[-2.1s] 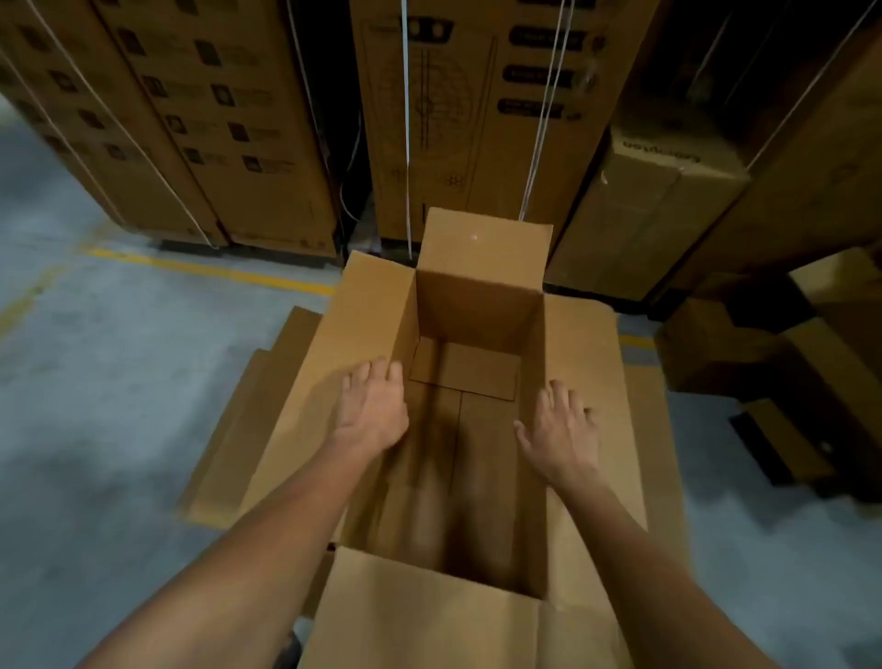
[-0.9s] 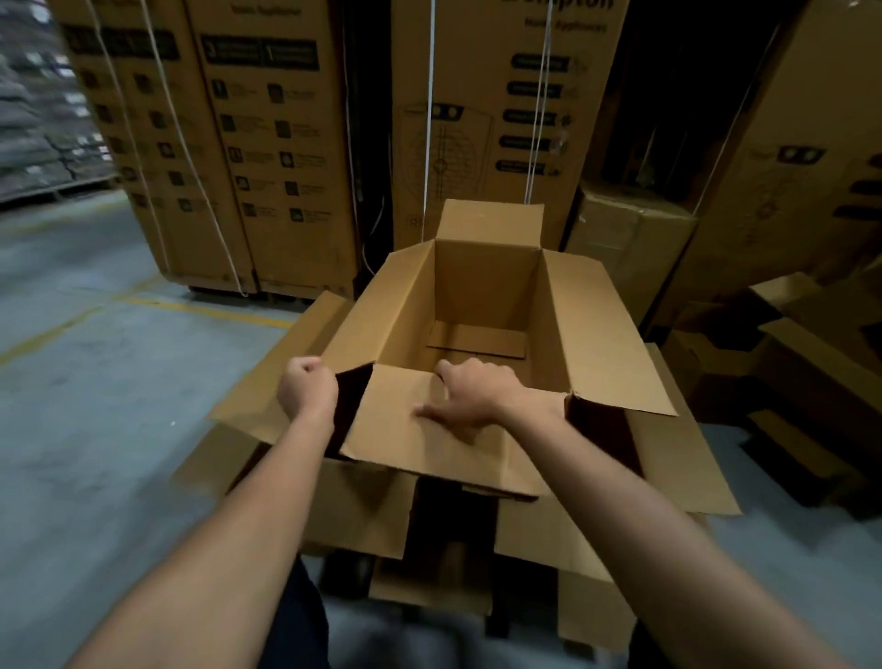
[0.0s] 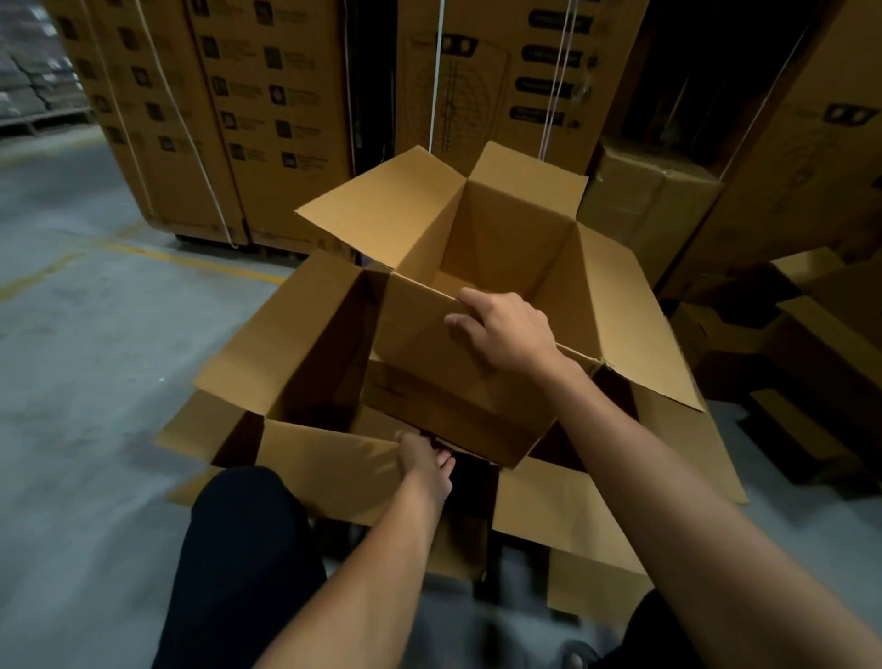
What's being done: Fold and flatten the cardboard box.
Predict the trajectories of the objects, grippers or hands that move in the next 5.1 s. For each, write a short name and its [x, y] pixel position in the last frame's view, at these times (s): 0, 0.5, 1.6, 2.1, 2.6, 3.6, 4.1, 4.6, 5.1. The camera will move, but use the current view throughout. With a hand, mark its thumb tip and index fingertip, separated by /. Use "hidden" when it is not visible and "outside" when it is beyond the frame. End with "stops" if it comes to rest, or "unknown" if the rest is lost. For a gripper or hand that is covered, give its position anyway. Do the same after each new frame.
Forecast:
brown cardboard box: [489, 317] [492, 311] [543, 186] [500, 331] [500, 337] [493, 340] [494, 347] [496, 343] [496, 357]
left hand: [417, 430]/[433, 432] [391, 390]/[429, 389] [606, 174]/[589, 144] [535, 351]/[530, 330] [504, 321]/[502, 290] [367, 284]/[308, 272] [429, 308]/[409, 296] [500, 294]/[474, 279] [505, 208]/[483, 249]
right hand: [448, 310]/[452, 304] [465, 286]/[469, 286] unknown

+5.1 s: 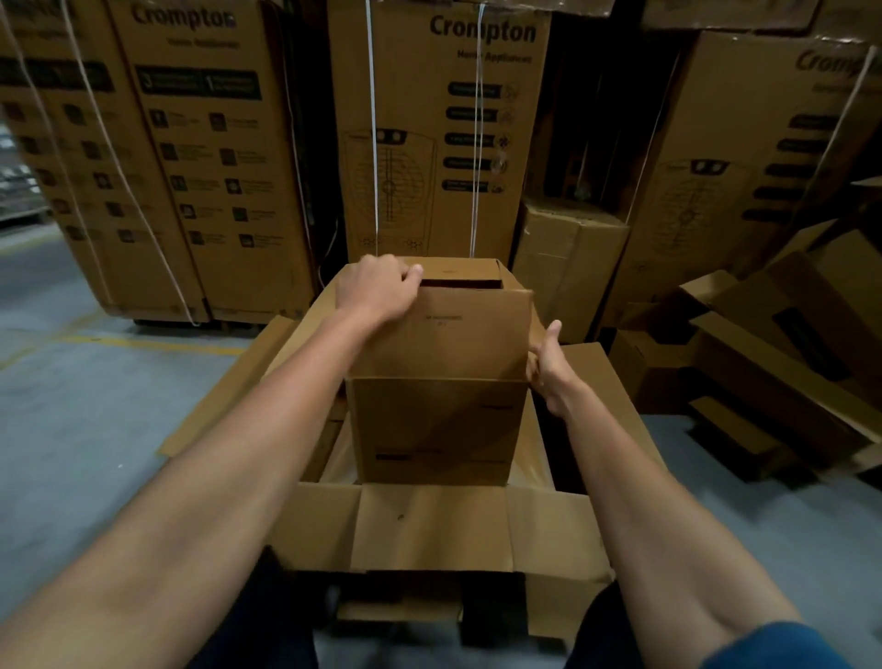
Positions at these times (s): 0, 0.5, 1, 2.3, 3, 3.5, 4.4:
brown cardboard box: [436, 386] [437, 395] [443, 383] [443, 374] [442, 370] [435, 367] [444, 314]
left hand: [422, 264]/[411, 297] [429, 400]/[434, 389] [441, 321]/[428, 318] [454, 282]/[465, 250] [380, 343]/[380, 302] [358, 366]/[355, 359] [400, 154]/[420, 193]
right hand: [555, 321]/[523, 349] [512, 361]/[526, 350] [479, 333]/[496, 304] [501, 328]/[495, 295] [508, 347]/[519, 309] [515, 358]/[516, 346] [554, 283]/[544, 274]

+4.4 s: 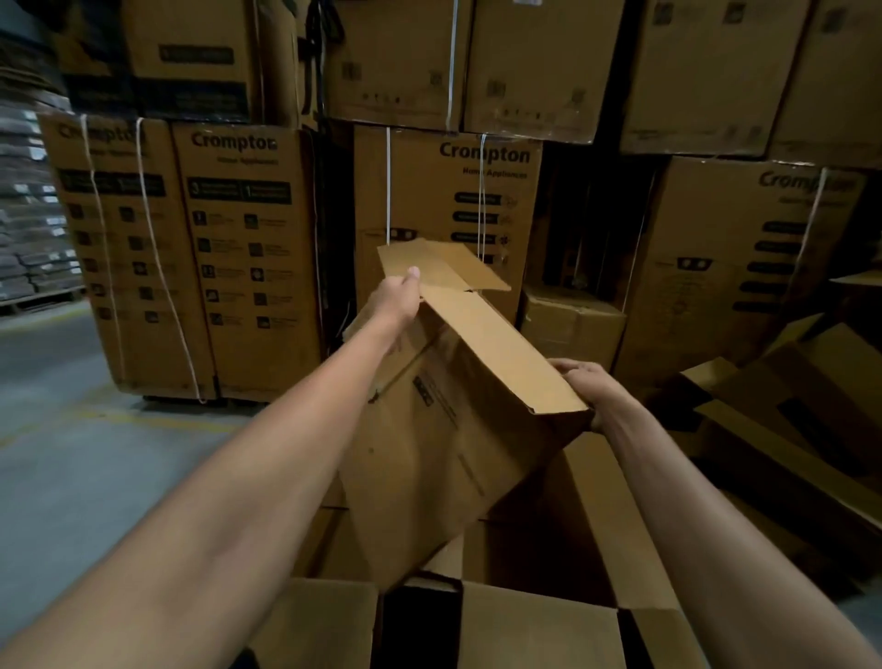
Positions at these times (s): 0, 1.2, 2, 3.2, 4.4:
brown cardboard box: [448, 407] [465, 329] [444, 346] outside outside
left hand: [412, 265]/[429, 296] [401, 387]/[398, 372] [360, 384]/[352, 370] outside outside
right hand: [552, 378]/[543, 369] [556, 364]/[543, 361] [505, 387]/[523, 379] [93, 482]/[92, 481] [146, 572]/[141, 573]

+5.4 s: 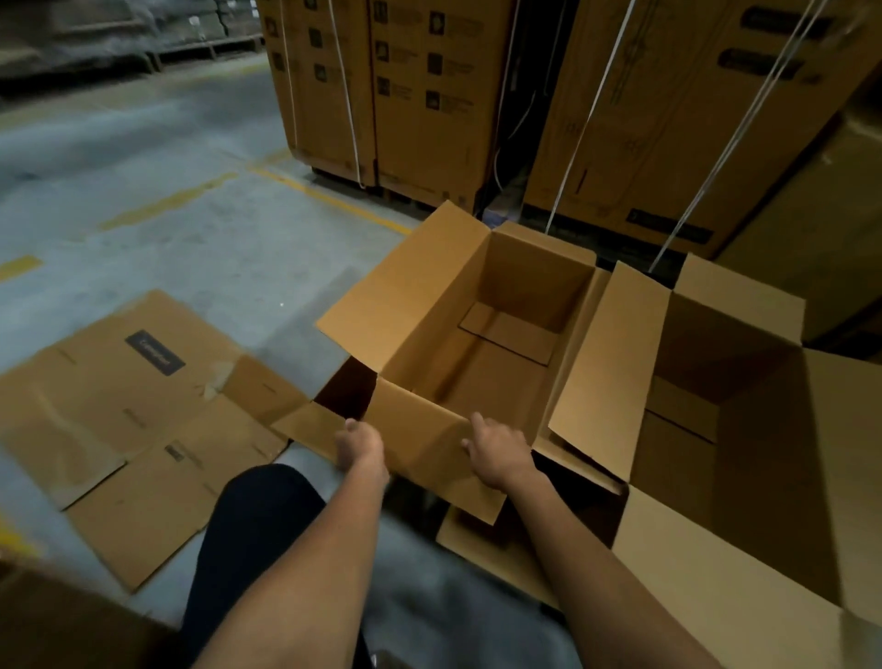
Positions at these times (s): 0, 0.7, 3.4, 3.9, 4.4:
brown cardboard box: [475, 352] [471, 351] [785, 396] [795, 397] [805, 401]
left hand: [351, 426]/[361, 436] [409, 447]/[429, 450] [844, 489]/outside outside outside
right hand: [462, 438]/[470, 427] [437, 410]/[443, 420] outside/[858, 571] outside outside

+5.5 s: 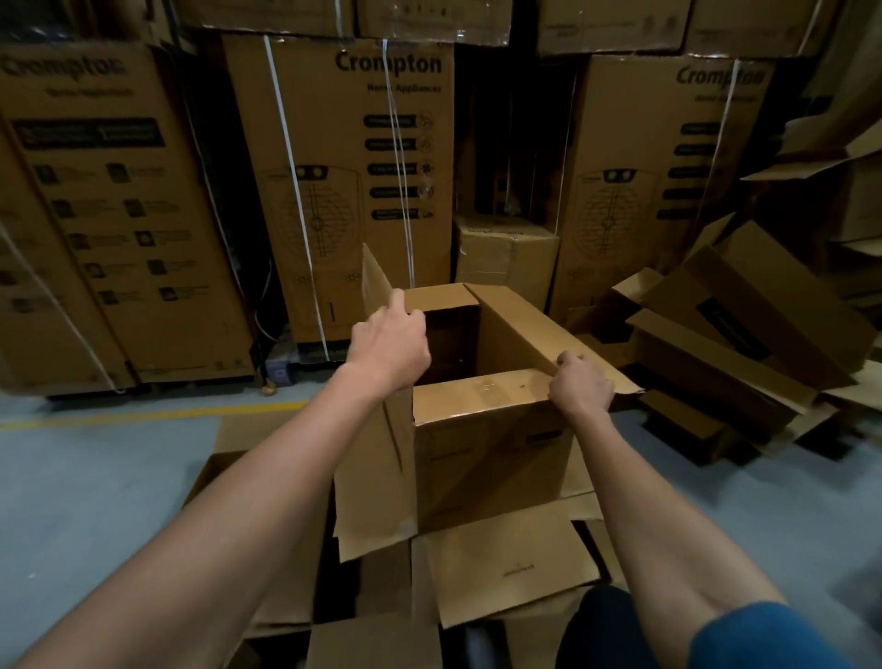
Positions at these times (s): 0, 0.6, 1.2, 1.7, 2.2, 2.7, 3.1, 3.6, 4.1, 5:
brown cardboard box: [475, 407] [458, 415] [459, 409] [453, 417] [458, 415] [449, 406] [446, 411] [448, 404] [443, 408] [457, 407]
left hand: [421, 333]/[414, 336] [417, 394]/[402, 374] [440, 385]/[415, 365] [454, 399]/[453, 409] [484, 441]/[484, 431] [441, 382]/[439, 364] [417, 353]/[415, 324] [404, 316]/[399, 279] [402, 327]/[397, 292] [398, 411]/[370, 360]
right hand: [558, 379]/[559, 367] [554, 377]/[563, 372] [587, 347]/[566, 374] [620, 337]/[572, 368] [537, 390]/[550, 373] [506, 370]/[523, 342] [509, 359]/[519, 330] [511, 365]/[523, 331] [510, 365]/[520, 328] [534, 380]/[534, 358]

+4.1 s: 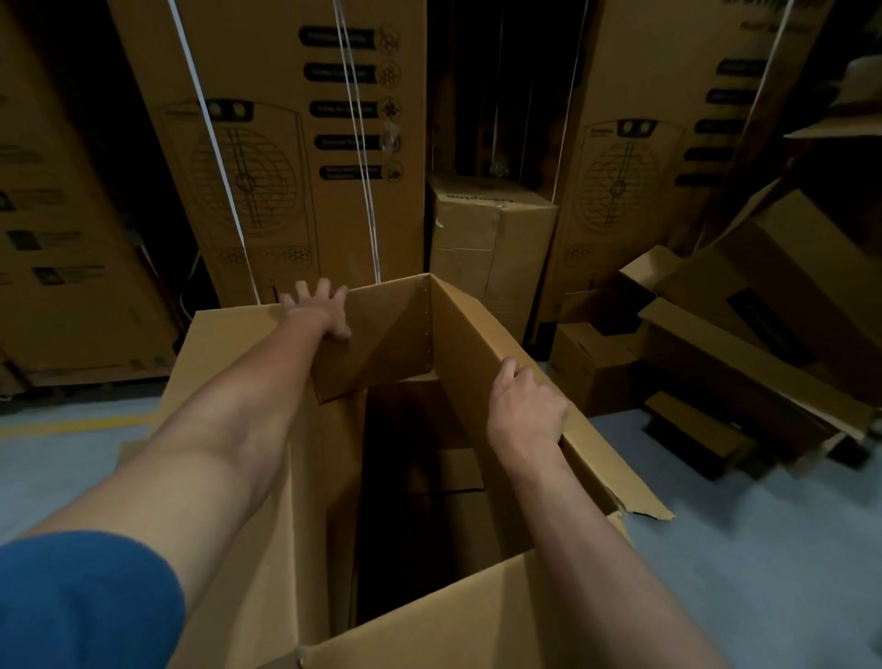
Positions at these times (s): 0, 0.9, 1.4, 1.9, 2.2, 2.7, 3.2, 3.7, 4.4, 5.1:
brown cardboard box: [407, 469] [424, 499] [426, 535] [458, 515] [444, 507] [396, 489] [390, 361] [386, 338] [338, 343] [163, 384]
left hand: [350, 339]/[342, 287] [323, 514]/[277, 422] [308, 575]/[304, 594] [261, 471]/[268, 470] [230, 431]/[247, 400] [210, 140]/[296, 239] [254, 408]/[285, 487] [183, 457]/[257, 455] [191, 452]/[180, 421] [48, 521]/[31, 497]
right hand: [507, 413]/[523, 354] [548, 450]/[546, 409] [569, 468]/[569, 443] [632, 429]/[620, 413] [594, 424]/[602, 427] [550, 382]/[539, 364] [472, 347]/[481, 354] [511, 336]/[503, 348] [597, 389]/[568, 402] [349, 472]/[387, 400]

